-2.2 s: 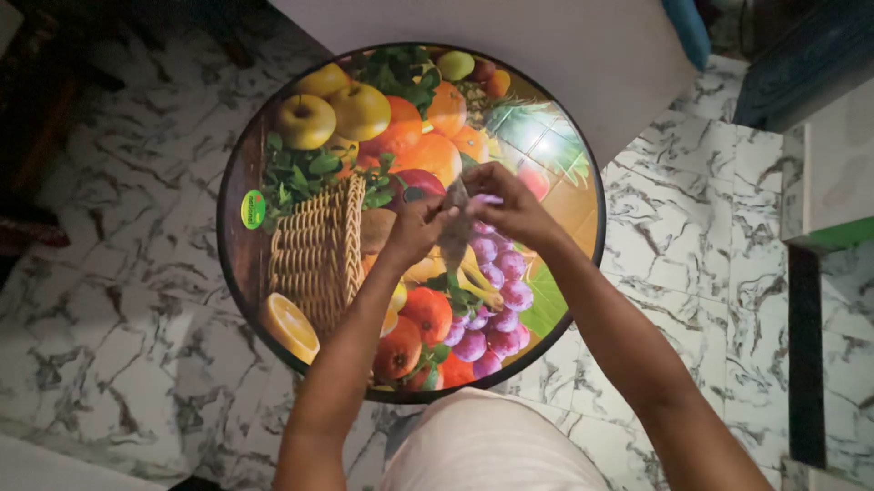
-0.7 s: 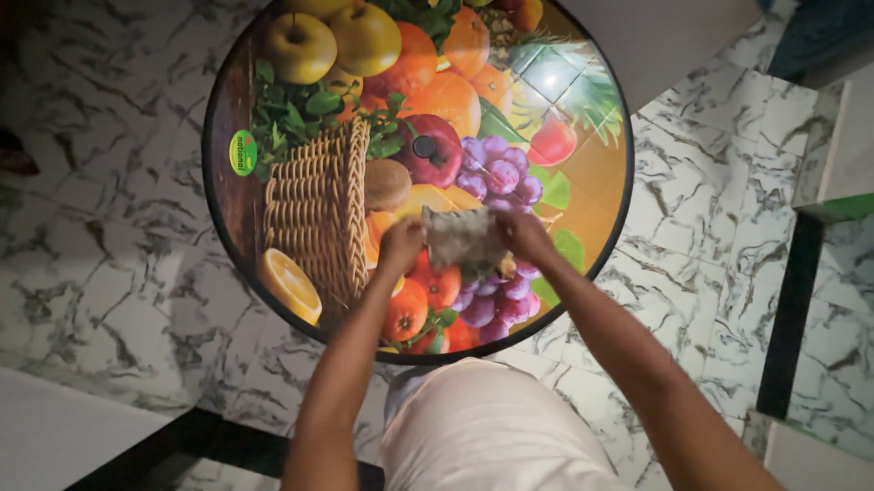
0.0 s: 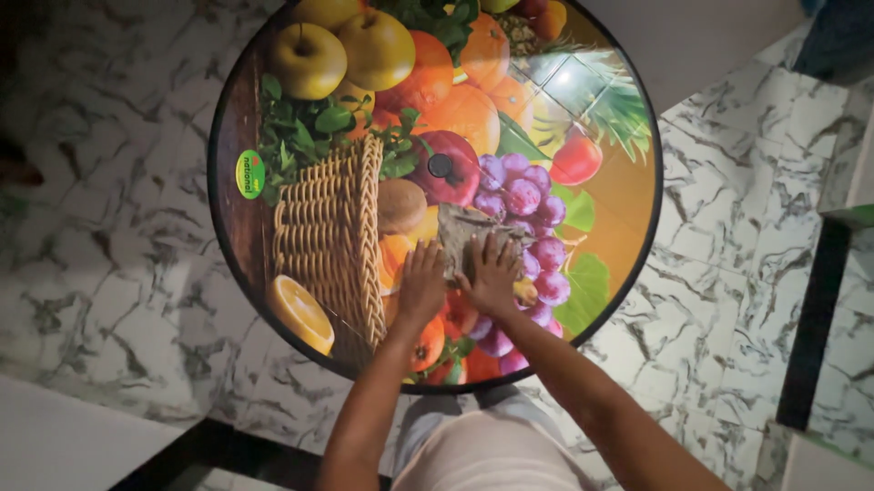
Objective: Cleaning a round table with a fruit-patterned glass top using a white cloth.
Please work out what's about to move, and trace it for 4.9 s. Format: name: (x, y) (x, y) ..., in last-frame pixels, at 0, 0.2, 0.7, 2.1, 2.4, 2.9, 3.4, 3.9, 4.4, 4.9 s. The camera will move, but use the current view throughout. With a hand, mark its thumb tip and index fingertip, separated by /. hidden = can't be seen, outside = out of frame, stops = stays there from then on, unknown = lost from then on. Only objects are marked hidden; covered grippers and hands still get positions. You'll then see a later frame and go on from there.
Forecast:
small grayish-white cloth: (478, 239) (467, 232) (510, 168) (551, 53) (481, 51) (576, 13) (576, 15) (593, 40) (613, 141) (590, 70)
left hand: (445, 279)/(440, 249) (455, 271)/(445, 239) (486, 195)/(476, 164) (483, 157)/(467, 125) (483, 158)/(468, 128) (485, 158)/(469, 128) (483, 159)/(467, 129) (484, 155)/(469, 125) (484, 153)/(470, 121) (478, 157)/(465, 122)
right hand: (455, 274)/(475, 237) (449, 270)/(453, 237) (482, 197)/(494, 162) (527, 81)/(544, 54) (469, 92)/(465, 61) (548, 19)/outside (556, 33)/(572, 5) (568, 73)/(581, 45) (583, 155)/(596, 136) (574, 106)/(593, 73)

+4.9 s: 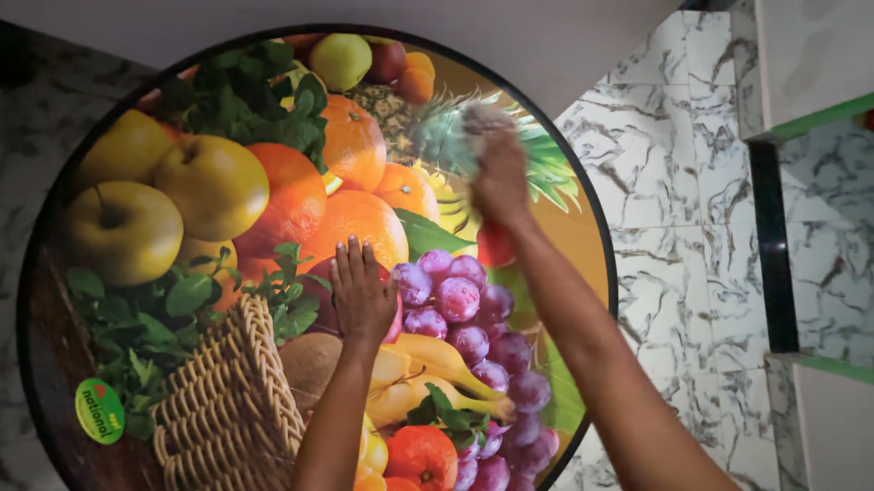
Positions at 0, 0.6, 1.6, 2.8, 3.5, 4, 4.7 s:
small grayish-white cloth: (488, 127) (587, 173) (511, 234) (609, 238) (577, 284) (598, 330) (350, 210)
left hand: (396, 275)/(364, 242) (400, 273)/(369, 241) (396, 302)/(378, 270) (472, 326)/(466, 293) (598, 319)/(602, 279) (610, 388)/(624, 355) (357, 232)/(342, 201)
right hand: (485, 170)/(493, 129) (560, 206)/(588, 170) (482, 284)/(486, 262) (578, 277)/(607, 239) (642, 389)/(640, 366) (644, 394)/(641, 376) (570, 372)/(564, 356)

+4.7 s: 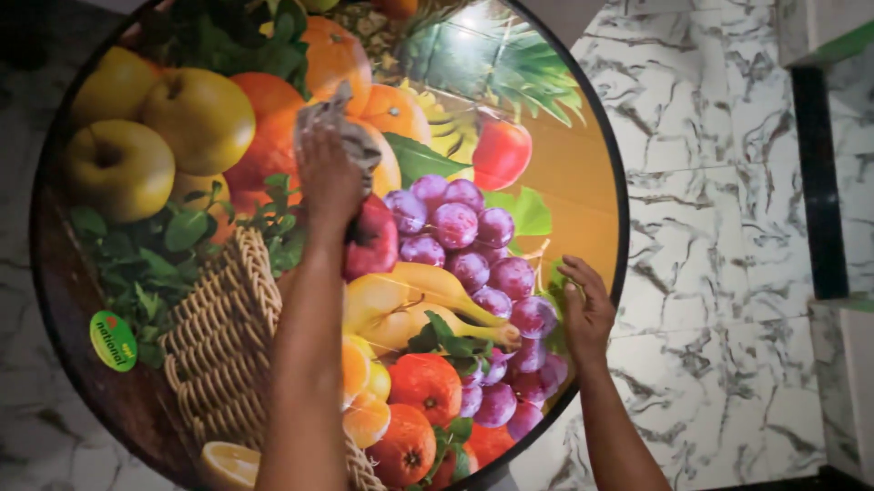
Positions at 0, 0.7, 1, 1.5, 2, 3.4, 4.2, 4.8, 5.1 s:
small grayish-white cloth: (336, 136) (389, 215) (201, 234) (293, 274) (100, 316) (245, 388) (231, 309) (294, 410) (230, 400)
left hand: (345, 160)/(327, 126) (389, 246)/(381, 211) (231, 261)/(197, 232) (321, 308)/(298, 273) (154, 333)/(96, 321) (198, 434)/(156, 427) (180, 447)/(133, 447) (149, 452)/(130, 436) (156, 447)/(122, 439)
right hand: (571, 285)/(564, 269) (436, 256)/(431, 235) (342, 264)/(327, 233) (299, 285)/(281, 250) (291, 306)/(272, 275) (273, 450)/(243, 407) (239, 366)/(230, 327) (300, 469)/(288, 425) (252, 438)/(233, 410)

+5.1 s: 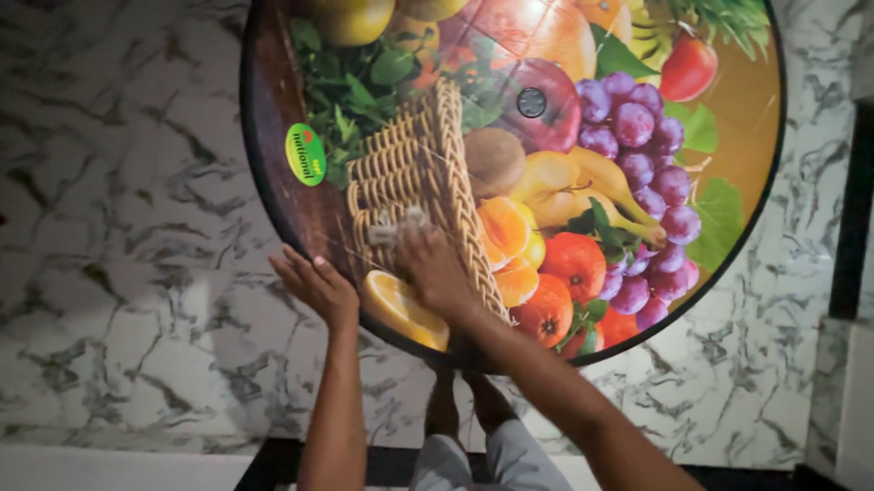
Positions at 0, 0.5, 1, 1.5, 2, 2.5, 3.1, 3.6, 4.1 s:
small grayish-white cloth: (399, 229) (475, 197) (479, 300) (496, 223) (693, 251) (586, 307) (486, 234) (620, 179) (432, 176)
left hand: (317, 259)/(285, 246) (319, 256)/(282, 246) (318, 258)/(278, 251) (331, 253)/(299, 237) (333, 253)/(299, 237) (330, 253)/(298, 237) (328, 256)/(295, 241) (332, 254)/(298, 240) (335, 260)/(292, 249)
right hand: (409, 270)/(403, 238) (462, 239)/(458, 207) (500, 345)/(493, 313) (489, 280)/(486, 250) (640, 290)/(661, 261) (587, 341)/(585, 321) (499, 276)/(492, 254) (583, 224)/(598, 190) (446, 208)/(432, 194)

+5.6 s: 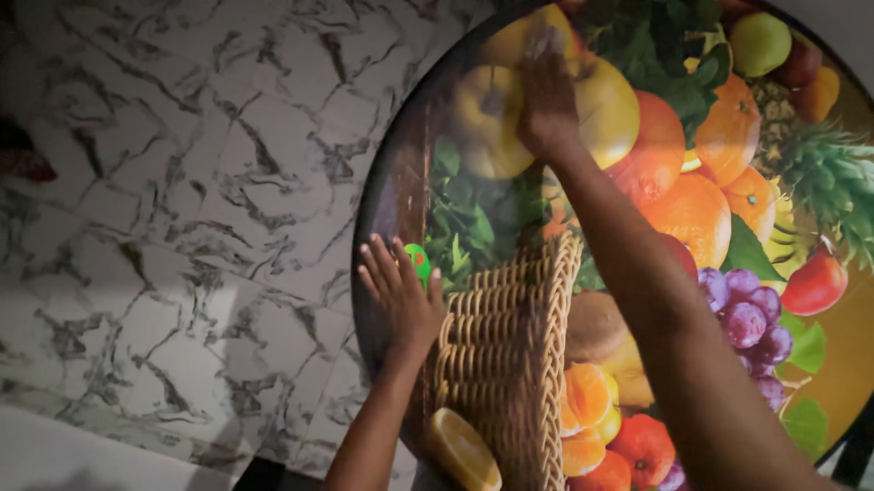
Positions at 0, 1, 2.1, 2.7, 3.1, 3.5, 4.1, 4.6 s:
small grayish-white cloth: (544, 41) outside (589, 29) outside (833, 124) (631, 97) (728, 95) outside
left hand: (438, 269)/(395, 236) (496, 213)/(463, 171) (488, 223)/(457, 180) (491, 217)/(465, 173) stops
right hand: (464, 170)/(448, 132) (584, 49)/(583, 13) (566, 70)/(568, 27) outside (777, 149)/(785, 139) (634, 142)/(619, 120) (687, 147)/(726, 86) outside

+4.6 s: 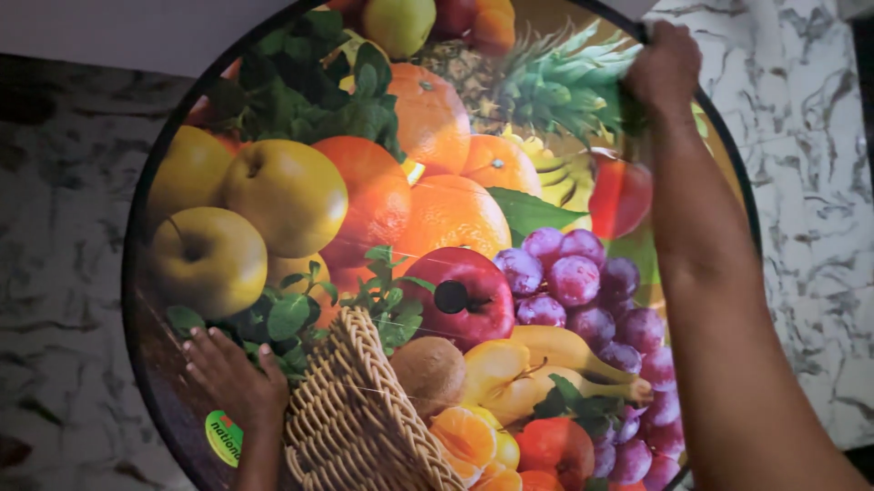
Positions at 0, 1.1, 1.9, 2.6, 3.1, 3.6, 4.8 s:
small grayish-white cloth: (650, 33) (721, 324) (670, 409) (563, 471) outside outside (175, 465)
left hand: (265, 344)/(211, 327) (264, 343)/(203, 330) outside outside/(286, 488) outside outside outside
right hand: (645, 54)/(650, 38) (748, 313)/(737, 316) (693, 409)/(680, 402) (580, 473)/(575, 460) (433, 489)/outside outside (205, 477)/(194, 466)

